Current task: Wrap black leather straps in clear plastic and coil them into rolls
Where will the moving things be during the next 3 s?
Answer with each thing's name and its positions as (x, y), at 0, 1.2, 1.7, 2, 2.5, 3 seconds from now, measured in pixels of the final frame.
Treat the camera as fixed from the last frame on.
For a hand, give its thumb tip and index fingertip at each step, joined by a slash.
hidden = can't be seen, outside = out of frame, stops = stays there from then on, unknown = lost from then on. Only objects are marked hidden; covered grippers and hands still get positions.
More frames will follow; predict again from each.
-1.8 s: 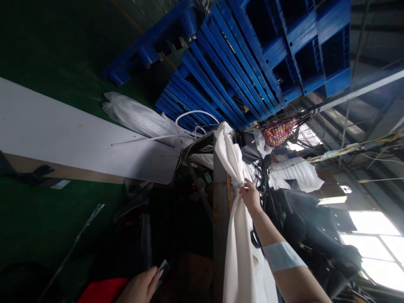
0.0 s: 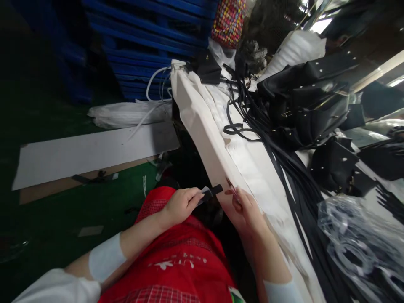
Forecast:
black strap in clear plastic sleeve: (212, 192) (214, 223) (214, 237) stops
small metal scissors: (232, 189) (240, 228) (237, 247) stops
left hand: (202, 194)/(195, 205) (206, 218)/(193, 227) (205, 232)/(197, 240) stops
right hand: (240, 191)/(229, 201) (240, 220)/(235, 235) (236, 240)/(236, 261) (240, 241)/(239, 263) (240, 243)/(238, 266) (237, 239)/(235, 263)

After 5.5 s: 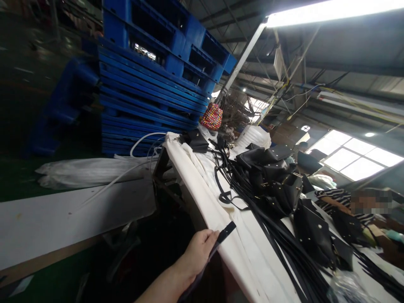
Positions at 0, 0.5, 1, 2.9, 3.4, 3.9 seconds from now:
black strap in clear plastic sleeve: (222, 236) (230, 236) (200, 272) hidden hidden hidden
white table cloth: (218, 215) (218, 215) (218, 215) (206, 213) (196, 207) (201, 212)
left hand: (222, 230)/(219, 246) (226, 229)/(222, 248) (198, 265)/(197, 284) unknown

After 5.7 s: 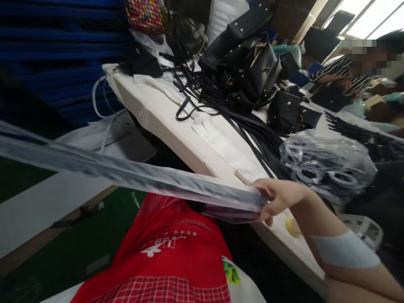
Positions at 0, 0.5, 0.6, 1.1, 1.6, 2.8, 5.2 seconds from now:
black strap in clear plastic sleeve: (145, 178) (181, 144) (183, 129) (226, 130) (225, 135) (222, 143) (175, 174)
black strap in clear plastic sleeve: hidden hidden hidden (289, 113) (254, 127) (249, 131) (257, 150)
right hand: (265, 225)/(253, 214) (331, 133)/(323, 130) (338, 112)/(341, 112) (271, 128)/(272, 129) (185, 167)/(187, 176) (208, 160)/(199, 163) (177, 196)/(182, 166)

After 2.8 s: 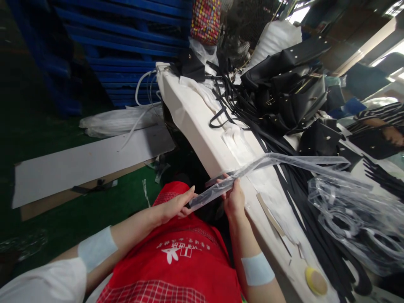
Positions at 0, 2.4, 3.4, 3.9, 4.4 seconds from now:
black strap in clear plastic sleeve: (259, 164) (211, 184) (219, 182) stops
black strap in clear plastic sleeve: (290, 159) (294, 185) stops
left hand: (195, 188)/(200, 208) (210, 173)/(201, 195) unknown
right hand: (237, 177)/(225, 175) (204, 206)/(215, 177) (229, 213)/(220, 207) unknown

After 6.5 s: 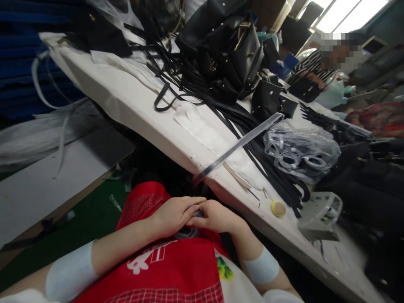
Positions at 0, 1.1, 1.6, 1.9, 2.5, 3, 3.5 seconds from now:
black strap in clear plastic sleeve: (191, 223) (179, 222) (184, 223) (186, 222) (184, 224) (178, 226) (191, 227)
white paper strip: hidden (238, 187) (237, 180) (242, 178) (200, 229) (190, 222) (195, 212)
left hand: (198, 207)/(206, 200) (188, 204)/(186, 214) (193, 206)/(190, 213) (193, 203)/(191, 213) (192, 204)/(191, 214) (186, 210)/(190, 214) (196, 215)/(192, 224)
right hand: (189, 225)/(189, 221) (253, 190)/(249, 184) (246, 191)/(244, 188) (248, 189)/(245, 190) (215, 230)/(224, 235) (190, 225)/(195, 224) (198, 198)/(196, 214)

